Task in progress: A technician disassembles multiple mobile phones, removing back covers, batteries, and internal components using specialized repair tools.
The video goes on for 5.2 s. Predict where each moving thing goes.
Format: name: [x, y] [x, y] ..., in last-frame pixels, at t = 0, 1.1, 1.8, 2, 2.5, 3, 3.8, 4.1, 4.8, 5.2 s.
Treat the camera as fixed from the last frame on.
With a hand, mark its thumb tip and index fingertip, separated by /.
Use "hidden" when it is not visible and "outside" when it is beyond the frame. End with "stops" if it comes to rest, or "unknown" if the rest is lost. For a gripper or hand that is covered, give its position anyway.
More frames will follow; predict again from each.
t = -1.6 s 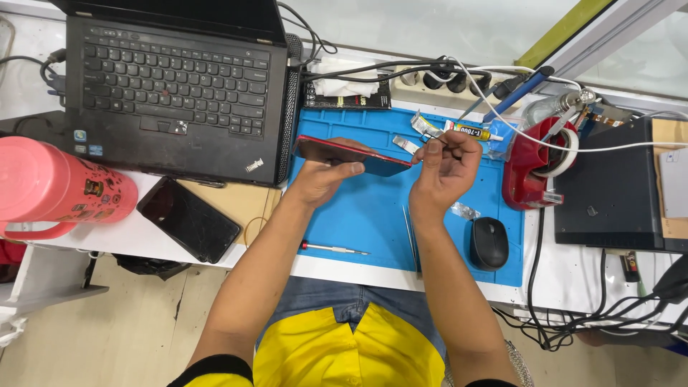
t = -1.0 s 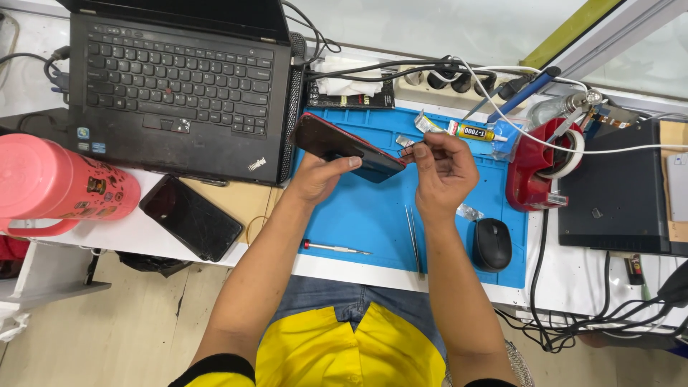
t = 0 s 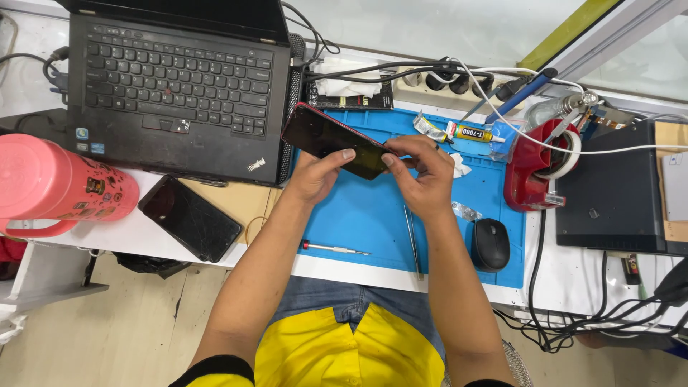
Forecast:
red-edged smartphone: [335, 141] [336, 145] [393, 157] [399, 160] [388, 146] [319, 186] [181, 220] [173, 233] [163, 234] [187, 226]
black smartphone with green and white stickers: hidden hidden hidden hidden hidden hidden hidden hidden [217, 211] [298, 151]
plain black smartphone: [190, 218] [190, 218] [190, 218] [190, 218] [190, 218] [190, 218] [152, 201] [144, 208] [138, 208] [151, 201]
left hand: [353, 157]/[348, 128] [356, 158]/[353, 136] [366, 158]/[366, 142] [378, 168]/[385, 154] [230, 221]/[224, 214] [222, 250]/[206, 228] [207, 251]/[199, 235] [170, 260]/[171, 246] [170, 256]/[162, 248] [197, 266]/[193, 235]
right hand: [388, 154]/[388, 141] [386, 156]/[386, 147] [417, 131]/[428, 114] [405, 133]/[421, 115] [386, 139]/[395, 118] [316, 180]/[314, 144] [191, 220]/[188, 197] [216, 219]/[206, 206] [241, 216]/[235, 200] [338, 176]/[334, 160]

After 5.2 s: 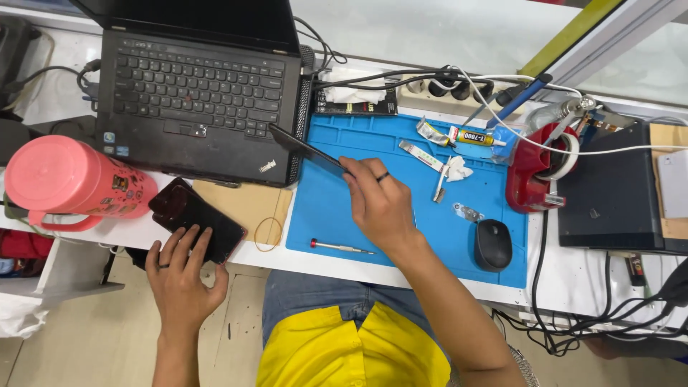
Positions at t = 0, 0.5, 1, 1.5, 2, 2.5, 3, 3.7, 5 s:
black smartphone with green and white stickers: [310, 152] [329, 141] [385, 131] [389, 176] [369, 147] [369, 148] [379, 163] [370, 156] [380, 165]
small red-capped screwdriver: [342, 247] [342, 247] [342, 247] [342, 247] [340, 244] [416, 165] [413, 169] hidden hidden
left hand: [213, 261]/[210, 232] [313, 144]/[330, 122] [341, 121]/[372, 112] [391, 155]/[401, 151] [368, 125]/[380, 120] [343, 119]/[385, 122] [360, 130]/[395, 134] [350, 128]/[383, 129] [361, 140]/[394, 142]
right hand: [347, 176]/[343, 160] [331, 206]/[334, 191] [420, 139]/[428, 124] [411, 143]/[420, 125] [352, 242]/[350, 241] [425, 176]/[428, 175] [415, 144]/[409, 139] [415, 164]/[403, 138] [400, 165]/[403, 143]

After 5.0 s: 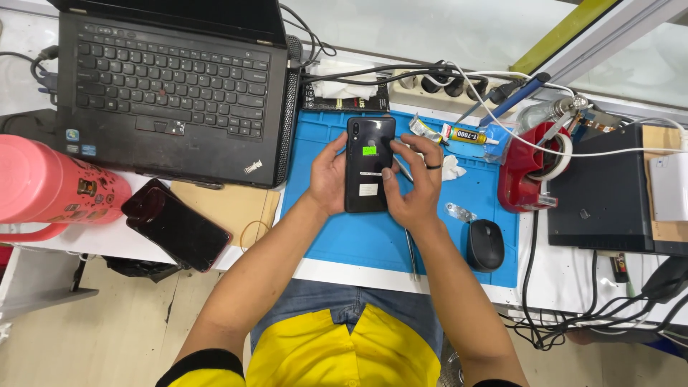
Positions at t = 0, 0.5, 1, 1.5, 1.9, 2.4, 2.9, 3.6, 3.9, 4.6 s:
black smartphone with green and white stickers: [369, 164] [376, 166] [368, 163] [349, 150] [371, 174] [374, 178] [357, 159] [366, 191] [363, 180] [361, 193]
left hand: [348, 138]/[383, 140] [351, 128]/[394, 131] [341, 124]/[391, 129] [314, 115]/[373, 121] [351, 125]/[401, 146] [357, 132]/[406, 149] [326, 121]/[365, 103] [363, 143]/[403, 174] [351, 127]/[400, 148] [362, 146]/[394, 186]
right hand: [390, 166]/[393, 142] [357, 178]/[369, 166] [393, 165]/[397, 151] [352, 192]/[374, 150] [405, 152]/[405, 139] [416, 153]/[413, 144] [366, 195]/[374, 164] [407, 166]/[399, 146] [420, 158]/[415, 136] [394, 174]/[389, 164]

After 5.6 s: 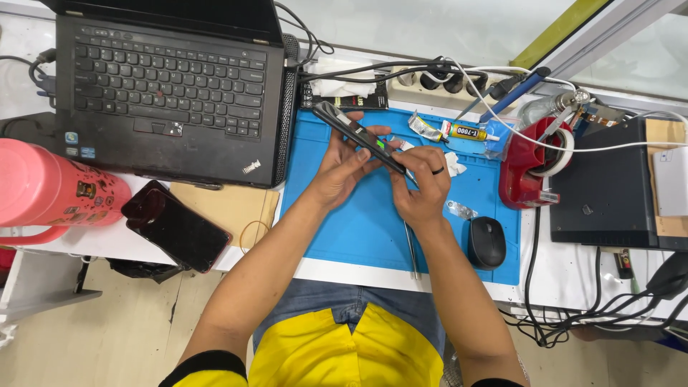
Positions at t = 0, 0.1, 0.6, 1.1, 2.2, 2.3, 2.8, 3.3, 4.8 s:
black smartphone with green and white stickers: [360, 138] [358, 136] [318, 117] [332, 125] [337, 127] [338, 129] [352, 133] [355, 132] [341, 125]
SIM ejector pin with white grip: hidden hidden hidden hidden [446, 128] [445, 127] [389, 161] [389, 159] hidden
left hand: [371, 152]/[361, 115] [369, 148]/[357, 115] [326, 125]/[318, 99] [336, 136]/[337, 104] [342, 140]/[344, 103] [345, 142]/[345, 103] [365, 146]/[348, 109] [369, 146]/[348, 111] [358, 134]/[329, 106]
right hand: [396, 158]/[394, 154] [393, 157]/[394, 146] [458, 139]/[455, 129] [492, 132]/[491, 127] [459, 137]/[456, 129] [444, 131]/[444, 120] [396, 162]/[398, 152] [394, 161]/[398, 152] [467, 151]/[467, 141]

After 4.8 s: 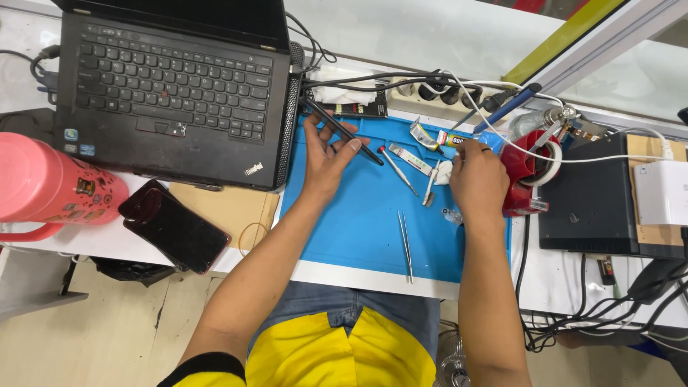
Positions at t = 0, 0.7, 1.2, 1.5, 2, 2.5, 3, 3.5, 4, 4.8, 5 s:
black smartphone with green and white stickers: [343, 131] [338, 131] [337, 130] [335, 130] [321, 125] [332, 134] [338, 136] [354, 136] [382, 139] [377, 157] [377, 159]
black SIM tray: hidden hidden hidden [370, 160] [387, 159] hidden hidden hidden hidden hidden hidden
left hand: [360, 140]/[331, 113] [362, 149]/[327, 114] [363, 150]/[322, 116] [359, 147]/[316, 116] [347, 135]/[307, 109] [342, 151]/[332, 106] [343, 144]/[330, 94] [339, 132]/[359, 108] [348, 139]/[367, 116] [358, 137]/[395, 156] [355, 135]/[397, 152]
right hand: [463, 160]/[463, 151] [371, 167]/[368, 164] [380, 164]/[375, 163] [379, 162]/[373, 160] [395, 154]/[391, 153] [386, 155]/[380, 150] [380, 159]/[393, 128] [401, 149]/[404, 127] [415, 144]/[420, 129] [406, 148]/[401, 134] [400, 152]/[399, 136]

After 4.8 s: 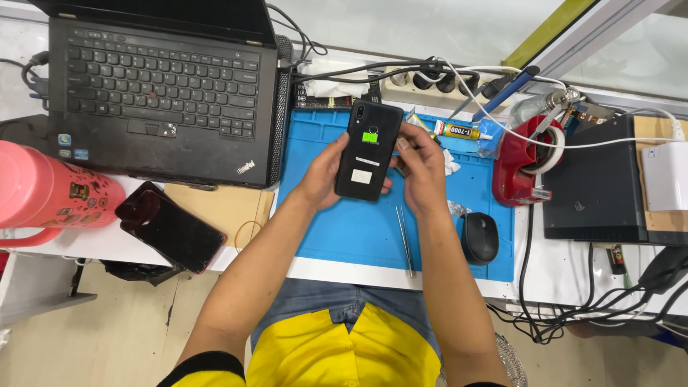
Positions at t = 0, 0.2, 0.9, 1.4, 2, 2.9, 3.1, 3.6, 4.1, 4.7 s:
black smartphone with green and white stickers: [369, 151] [368, 153] [355, 150] [365, 176] [359, 159] [335, 139] [332, 136] [315, 123] [333, 136] [335, 138]
left hand: [347, 131]/[387, 149] [343, 129]/[388, 144] [340, 121]/[370, 145] [366, 143]/[382, 176] [305, 112]/[375, 133] [339, 148]/[336, 131] [333, 146]/[331, 129] [319, 131]/[317, 117] [340, 147]/[333, 122] [344, 149]/[334, 124]
right hand: [399, 140]/[394, 126] [392, 145]/[392, 128] [383, 152]/[378, 145] [393, 164]/[386, 151] [392, 153]/[399, 149] [352, 180]/[362, 170] [366, 186]/[373, 165] [441, 175]/[435, 168] [420, 164]/[418, 153] [410, 161]/[409, 145]

